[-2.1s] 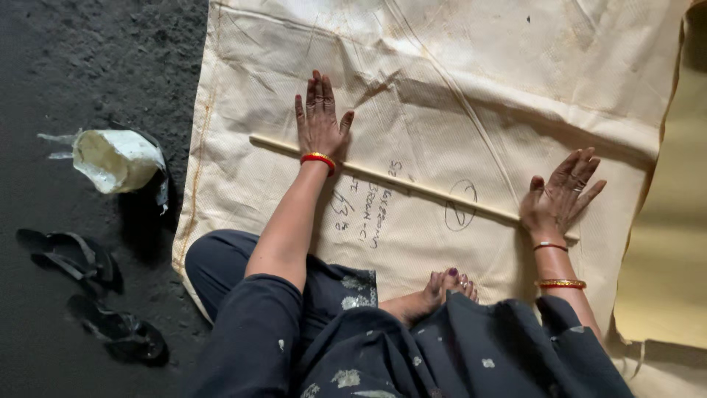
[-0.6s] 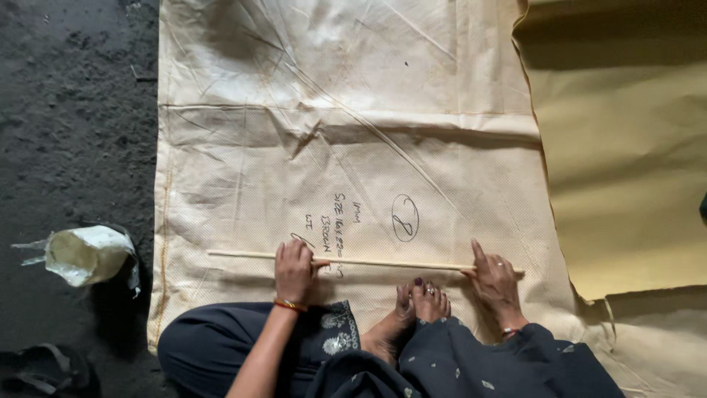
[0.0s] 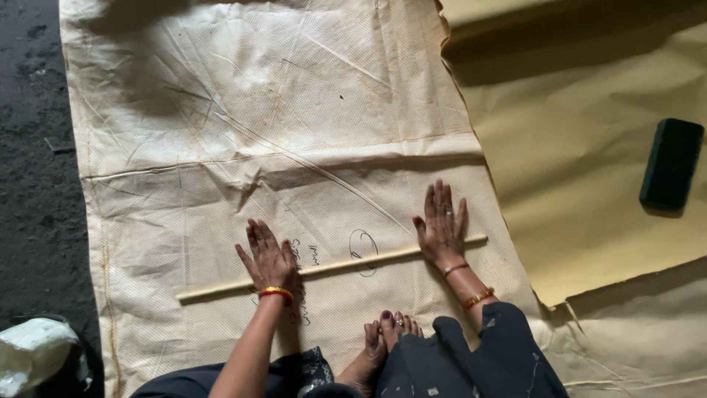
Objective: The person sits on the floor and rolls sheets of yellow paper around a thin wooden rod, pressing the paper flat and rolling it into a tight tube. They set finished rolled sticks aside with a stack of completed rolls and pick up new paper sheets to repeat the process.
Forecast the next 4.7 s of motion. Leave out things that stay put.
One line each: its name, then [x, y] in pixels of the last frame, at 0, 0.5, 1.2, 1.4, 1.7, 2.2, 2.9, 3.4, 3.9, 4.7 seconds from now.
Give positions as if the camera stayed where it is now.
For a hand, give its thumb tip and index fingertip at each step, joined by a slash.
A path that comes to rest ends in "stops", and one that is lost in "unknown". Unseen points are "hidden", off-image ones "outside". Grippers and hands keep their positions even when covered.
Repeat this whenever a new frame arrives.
rolled yellow paper tube: [335, 268] [348, 280] [343, 256] [345, 254] [353, 287] [369, 268] [377, 278] [325, 272] [327, 280] [341, 269]
left hand: [286, 236]/[258, 217] [311, 290]/[294, 280] [297, 212]/[268, 197] [305, 216]/[276, 197] [278, 297]/[252, 276] [266, 260]/[238, 240] [328, 294]/[307, 271] [347, 243]/[328, 219] [328, 269]/[306, 247] [277, 232]/[248, 216]
right hand: [413, 212]/[431, 181] [435, 272]/[452, 240] [418, 201]/[443, 174] [417, 208]/[439, 178] [399, 290]/[417, 255] [393, 247]/[418, 217] [436, 279]/[450, 262] [430, 244]/[457, 217] [398, 286]/[430, 260] [429, 215]/[455, 181]

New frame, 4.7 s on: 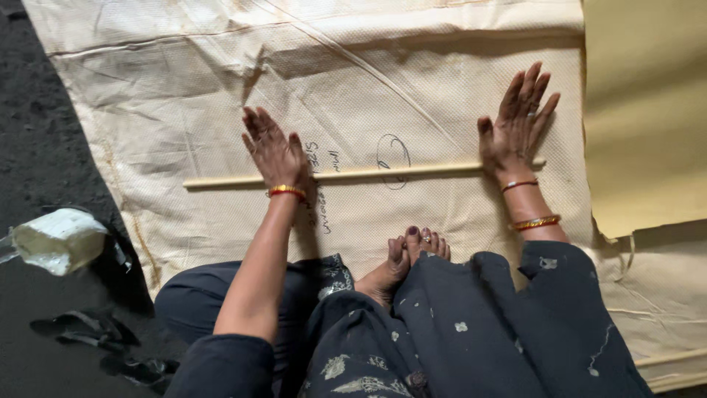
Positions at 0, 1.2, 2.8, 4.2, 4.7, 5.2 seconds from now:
rolled yellow paper tube: [365, 172] [356, 165] [582, 146] [390, 275] outside [107, 267]
left hand: [292, 126]/[257, 106] [256, 130]/[214, 108] [528, 198]/[498, 180] [515, 239]/[470, 220] [430, 374]/[383, 343] [126, 236]/[111, 234]
right hand: [479, 113]/[523, 65] [501, 94]/[553, 50] unknown

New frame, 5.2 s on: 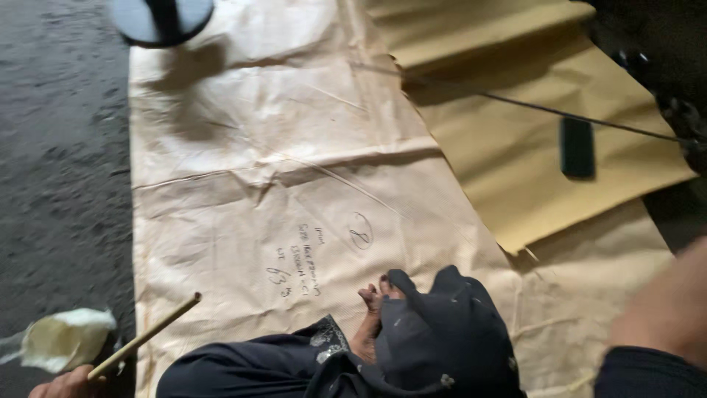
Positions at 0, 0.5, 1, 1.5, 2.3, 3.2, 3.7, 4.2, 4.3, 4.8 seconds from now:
rolled yellow paper tube: [108, 364] [379, 210] [679, 378] [682, 359] [682, 359] [682, 359] hidden hidden hidden hidden
thin metal rod: [552, 111] [467, 151] [467, 151] [467, 151] [467, 151] [467, 151] [467, 151] [467, 151] [467, 151] [447, 203]
large yellow paper sheet: [519, 99] [519, 99] [519, 99] [519, 99] [523, 93] [525, 85] [426, 153] [348, 201] [327, 214] [327, 219]
dark green smartphone: [577, 147] [577, 147] [577, 147] [577, 147] [577, 147] [562, 168] [556, 162] [565, 141] stops
left hand: [113, 360]/[100, 357] [367, 239]/[367, 231] [426, 282]/[449, 259] [410, 275]/[417, 253] [456, 228]/[456, 220] [448, 195]/[444, 210] [302, 230]/[302, 231] unknown
right hand: outside [423, 274]/[431, 248] outside [482, 243]/[487, 233] [476, 221]/[483, 200] [540, 187]/[593, 171] [535, 185]/[584, 151] [489, 181]/[512, 167] [478, 215]/[488, 201] [458, 230]/[468, 216]

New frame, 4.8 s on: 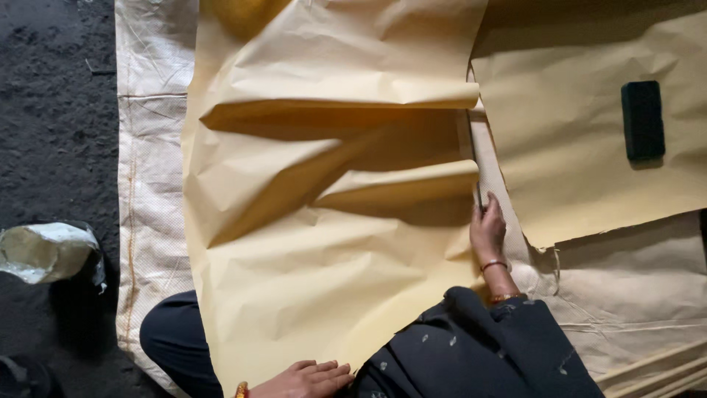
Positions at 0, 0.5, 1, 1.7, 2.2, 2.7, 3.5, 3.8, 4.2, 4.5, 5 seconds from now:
thin metal rod: [476, 177] [592, 168] [525, 84] [329, 219] hidden hidden [315, 224] [315, 247] [318, 232] [319, 213] [330, 230]
large yellow paper sheet: [331, 177] [296, 213] outside [338, 179] [376, 132] [347, 71] [320, 127] [310, 142] [313, 133] [315, 120] [330, 133]
left hand: [325, 389]/[345, 366] [216, 309]/[223, 297] outside [201, 359]/[213, 334] [243, 64]/[249, 58] [225, 30]/[208, 0] [317, 233]/[307, 207] [317, 244]/[300, 232] [286, 233]/[285, 234] [292, 233]/[284, 213] [308, 237]/[286, 212]
right hand: [476, 204]/[490, 190] [621, 191]/[616, 186] [591, 185]/[590, 176] [423, 234]/[414, 221] [522, 234]/[523, 228] [398, 261]/[394, 231] [402, 226]/[404, 207] [430, 237]/[420, 215] [438, 219]/[430, 203] [424, 222]/[423, 200] [355, 233]/[344, 207]

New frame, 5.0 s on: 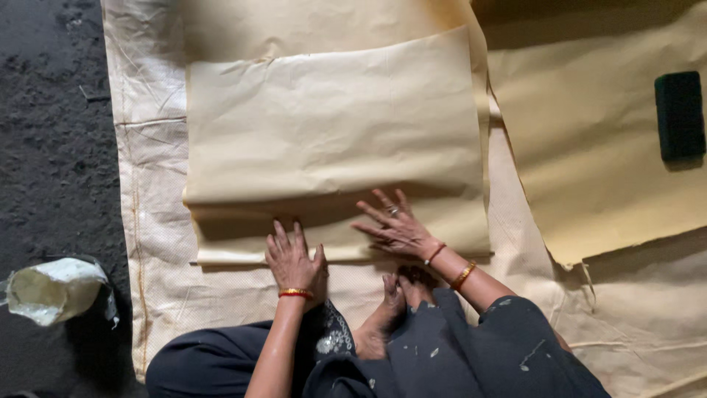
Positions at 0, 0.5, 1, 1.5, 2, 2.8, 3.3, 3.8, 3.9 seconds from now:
thin metal rod: [342, 260] [341, 274] [345, 275] [352, 278] [350, 260] [329, 266] [338, 254] [341, 235] [347, 231]
large yellow paper sheet: [337, 149] [339, 149] [350, 146] [347, 154] [352, 128] [311, 163] [329, 165] [315, 140] [322, 137]
left hand: [319, 248]/[296, 224] [308, 240]/[295, 215] [304, 281]/[305, 259] [313, 291]/[308, 266] [311, 275]/[308, 252] [305, 282]/[295, 264] [307, 264]/[304, 251] [221, 258]/[224, 257] [226, 255]/[229, 254]
right hand: [368, 243]/[356, 218] [402, 82]/[419, 50] [398, 70]/[399, 46] [399, 52]/[398, 46] [398, 54]/[403, 10] [429, 252]/[431, 235] [383, 249]/[380, 242] [456, 219]/[464, 210] [457, 213]/[466, 203]

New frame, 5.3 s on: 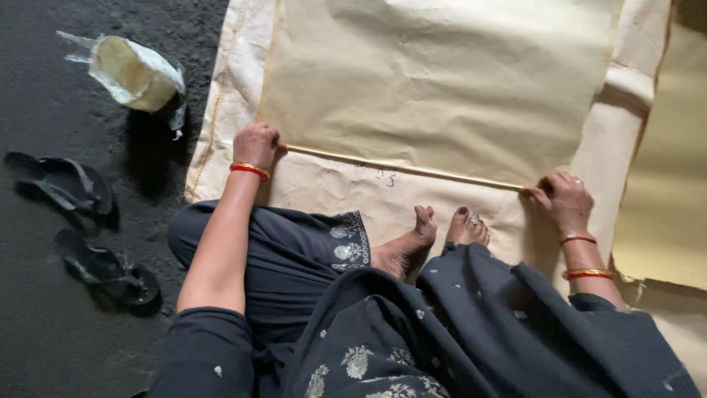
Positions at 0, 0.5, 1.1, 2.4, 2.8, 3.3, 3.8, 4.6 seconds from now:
thin metal rod: [407, 169] [402, 172] [390, 173] [404, 171] [400, 172] [406, 172] [406, 172] [408, 167]
large yellow paper sheet: [431, 77] [426, 82] [406, 80] [423, 84] [421, 94] [422, 95] [423, 97] [426, 104]
left hand: [289, 151]/[282, 148] [349, 165]/[341, 160] [378, 175]/[370, 159] [388, 169]/[384, 161] [317, 161]/[310, 153] [302, 158]/[295, 150] [301, 153]/[299, 156] [338, 149]/[297, 133]
right hand: [515, 187]/[532, 185] [440, 183]/[448, 178] [433, 186]/[451, 181] [411, 173]/[414, 169] [483, 190]/[496, 185] [519, 194]/[534, 188] [520, 193]/[533, 198] [490, 172]/[543, 175]

